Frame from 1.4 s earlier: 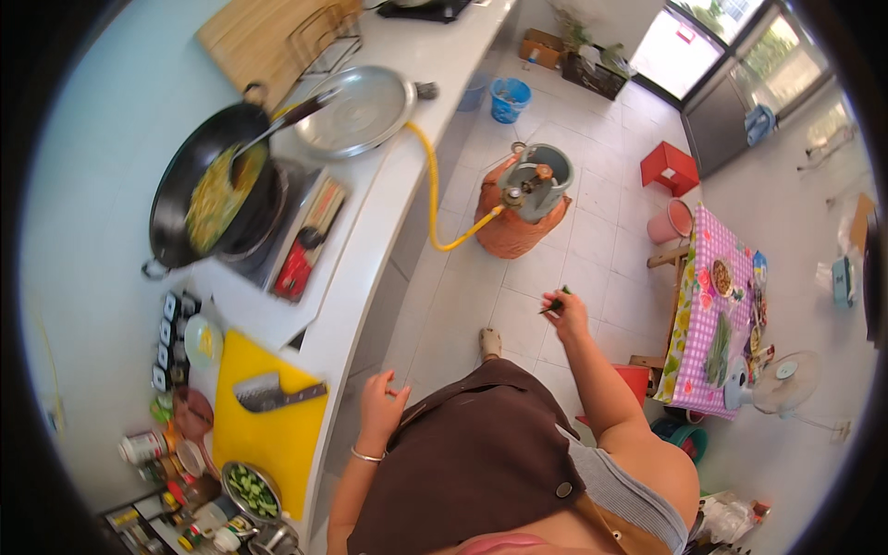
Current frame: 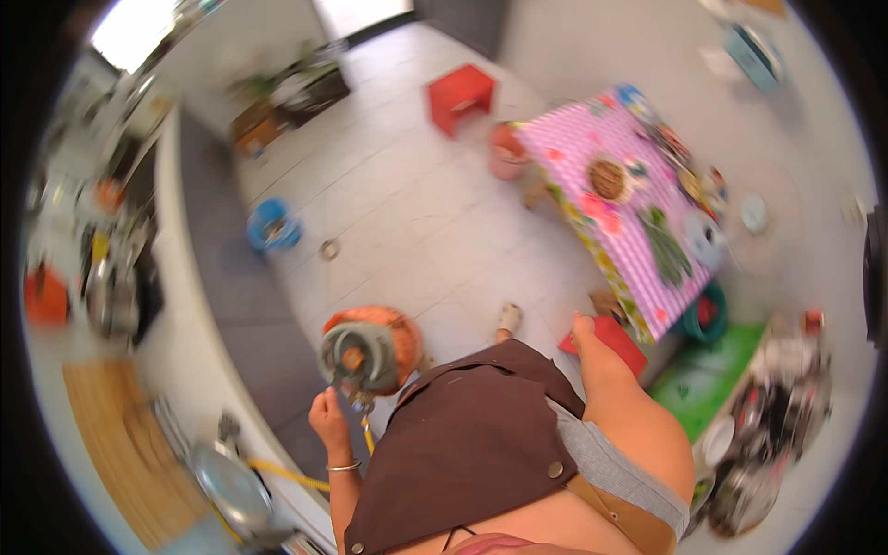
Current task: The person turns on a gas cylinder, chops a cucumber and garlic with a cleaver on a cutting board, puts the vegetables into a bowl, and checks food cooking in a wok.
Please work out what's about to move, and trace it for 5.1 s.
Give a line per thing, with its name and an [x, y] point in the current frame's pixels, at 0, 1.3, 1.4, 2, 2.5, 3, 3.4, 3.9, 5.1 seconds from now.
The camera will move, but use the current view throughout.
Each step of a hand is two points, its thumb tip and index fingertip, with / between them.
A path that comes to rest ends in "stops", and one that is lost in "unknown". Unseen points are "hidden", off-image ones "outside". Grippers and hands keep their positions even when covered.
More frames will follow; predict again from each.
handful of peeled garlic cloves: hidden hidden hidden hidden hidden hidden hidden [684, 211] [662, 402]
left hand: [332, 386]/[334, 407] [552, 162]/[548, 157] [553, 166]/[548, 161] [566, 183]/[559, 177] [575, 187]/[566, 182] [571, 192]/[560, 187] [567, 193]/[556, 188] [562, 189]/[552, 184] [675, 398]/[673, 412]
right hand: [573, 311]/[569, 324] [687, 233]/[685, 233] [688, 228]/[686, 228] [676, 202]/[676, 200] [669, 200]/[670, 199] [663, 194]/[668, 198] [667, 190]/[669, 201] [695, 210]/[687, 205] [670, 434]/[679, 411]

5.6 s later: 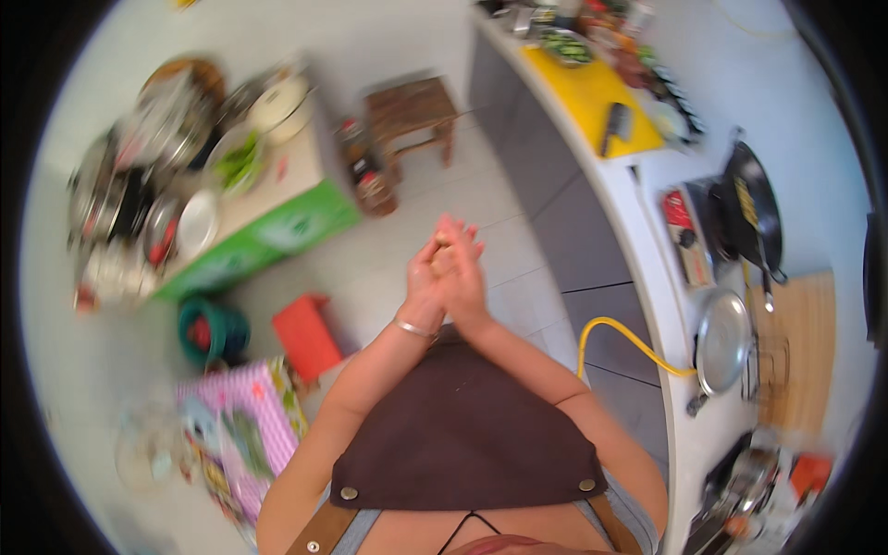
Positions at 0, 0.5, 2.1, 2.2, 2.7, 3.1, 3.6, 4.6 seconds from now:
steel cleaver with dark handle: [615, 125] [615, 125] [615, 125] [615, 125] [611, 129] [618, 130] [610, 148] [606, 140]
handful of peeled garlic cloves: [444, 258] [529, 153] [573, 87] [570, 89] [582, 94] [593, 92] [585, 90] [585, 90]
left hand: [433, 234]/[450, 220] [527, 139]/[540, 140] [575, 83]/[576, 89] [575, 84]/[577, 90] [583, 104]/[582, 101] [589, 106]/[593, 97] [598, 123]/[602, 120] [593, 140]/[597, 136]
right hand: [441, 255]/[439, 226] [702, 143]/[743, 127] unknown

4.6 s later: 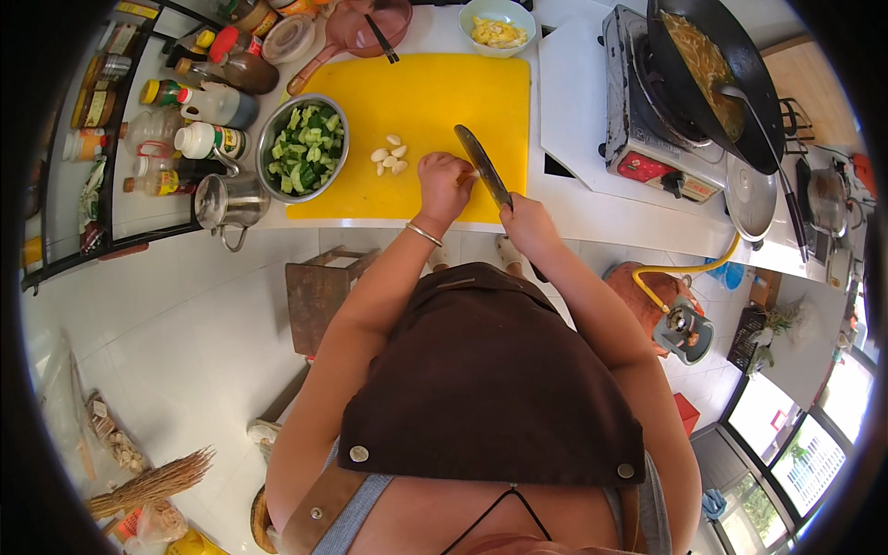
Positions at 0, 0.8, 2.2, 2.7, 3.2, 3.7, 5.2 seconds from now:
steel cleaver with dark handle: [488, 175] [539, 172] [465, 186] [486, 182] [479, 186] [469, 178] [500, 221]
left hand: [471, 178]/[469, 173] [438, 168]/[432, 153] [452, 200]/[454, 193] [399, 176]/[395, 170] [389, 161]/[383, 152] [455, 193]/[453, 186] [485, 201]/[488, 186]
right hand: [505, 207]/[507, 211] [540, 208]/[536, 213] [488, 221]/[495, 221] [499, 207]/[505, 218] [497, 220]/[500, 224] [490, 217]/[495, 220] [525, 253]/[516, 228]

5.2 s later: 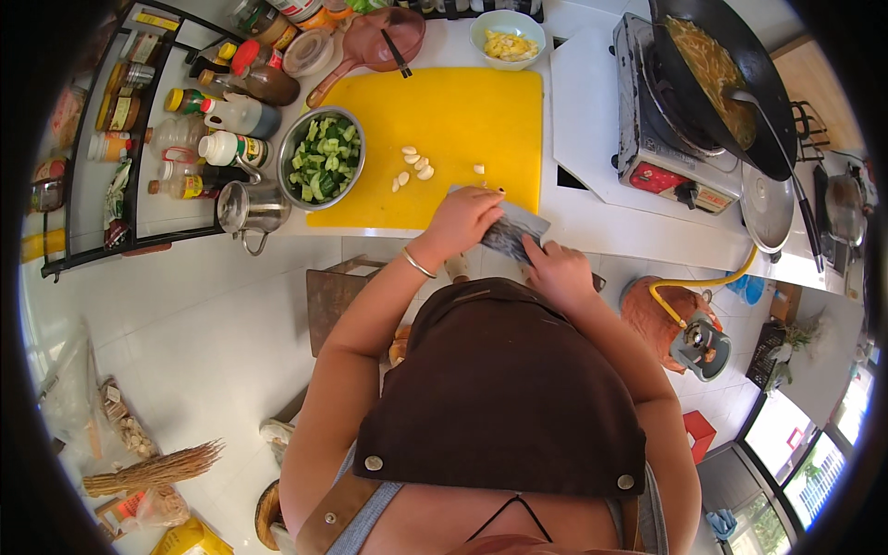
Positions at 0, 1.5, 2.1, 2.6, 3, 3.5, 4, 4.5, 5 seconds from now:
steel cleaver with dark handle: [512, 233] [534, 237] [621, 261] [741, 372] [799, 356] [800, 336] [774, 385] [675, 479] [656, 513]
left hand: [497, 214]/[500, 199] [488, 171]/[483, 166] [546, 210]/[551, 197] [589, 282]/[591, 279] [603, 299]/[603, 296] [606, 319]/[603, 316] [599, 329]/[599, 324] [624, 355]/[625, 349] [676, 464]/[679, 464]
right hand: [537, 266]/[528, 240] [546, 268]/[546, 269] [632, 294]/[630, 295] [732, 385]/[728, 386] [789, 357]/[790, 358] [793, 339]/[792, 340] [761, 398]/[761, 398] [662, 483]/[661, 484] [647, 512]/[645, 513]

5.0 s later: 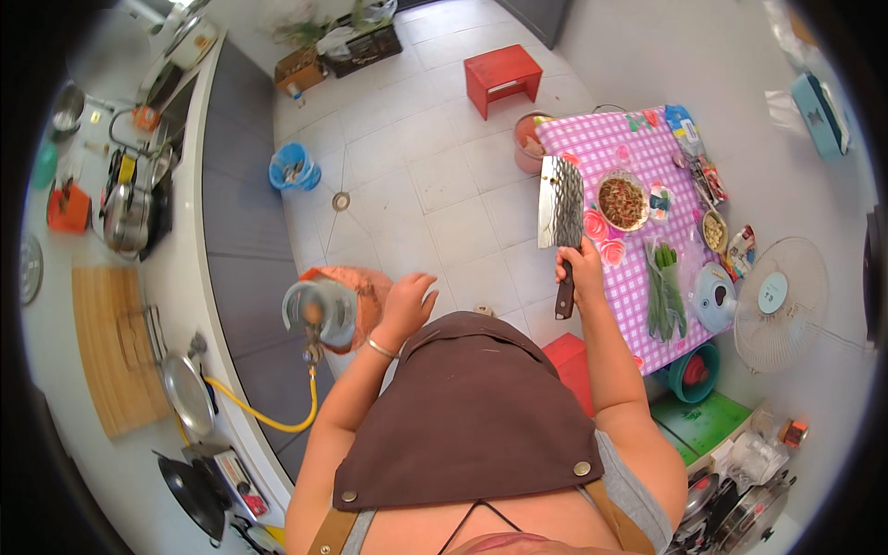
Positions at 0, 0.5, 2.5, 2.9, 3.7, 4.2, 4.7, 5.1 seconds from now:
steel cleaver with dark handle: [562, 214] [586, 110] [499, 427] [419, 505] [306, 537] [308, 539] [321, 539] [314, 545]
left hand: [435, 292]/[433, 281] [530, 105]/[531, 101] [566, 257]/[570, 257] [583, 322]/[584, 319] [369, 554]/outside [321, 542]/[317, 543] outside outside
right hand: [561, 248]/[567, 247] [583, 137]/[585, 138] [486, 407]/[485, 409] [420, 487]/[416, 489] [327, 528]/[310, 529] [335, 537]/[316, 537] [351, 539]/[331, 542] [341, 547]/[321, 544]

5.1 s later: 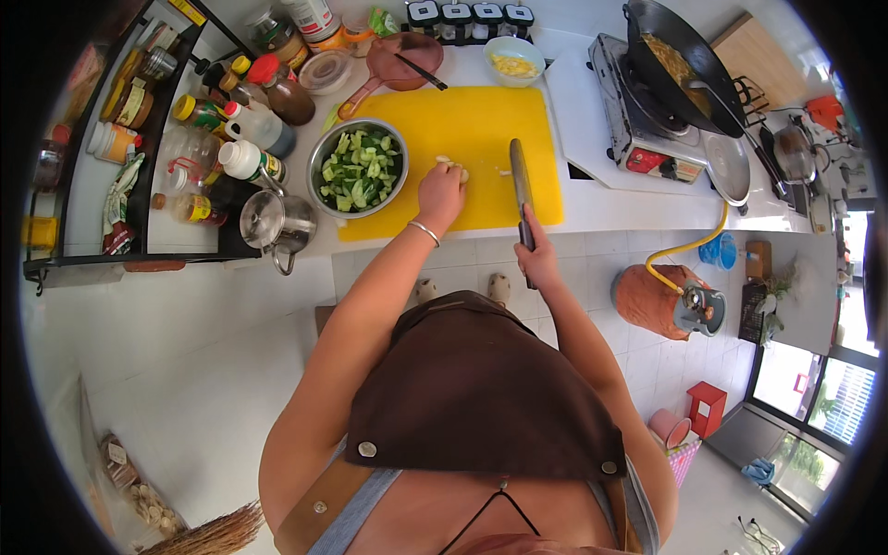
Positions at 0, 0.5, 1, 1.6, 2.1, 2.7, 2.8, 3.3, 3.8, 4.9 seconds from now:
steel cleaver with dark handle: [522, 189] [540, 198] [535, 199] [533, 194] [512, 209] [538, 203] [540, 203] [536, 187] [522, 210] [543, 213]
left hand: [461, 183]/[460, 171] [501, 213]/[502, 205] [499, 194]/[502, 177] [492, 193]/[498, 177] [451, 212]/[452, 203] [503, 205]/[501, 196] [506, 199]/[503, 190] [478, 181]/[486, 166] [481, 200]/[479, 193] [495, 174]/[493, 158]
right hand: [520, 246]/[528, 207] [539, 248]/[549, 208] [530, 254]/[541, 213] [526, 249]/[537, 212] [514, 272]/[511, 235] [534, 256]/[544, 216] [535, 258]/[546, 217] [533, 241]/[540, 202] [521, 276]/[530, 238] [534, 275]/[546, 233]

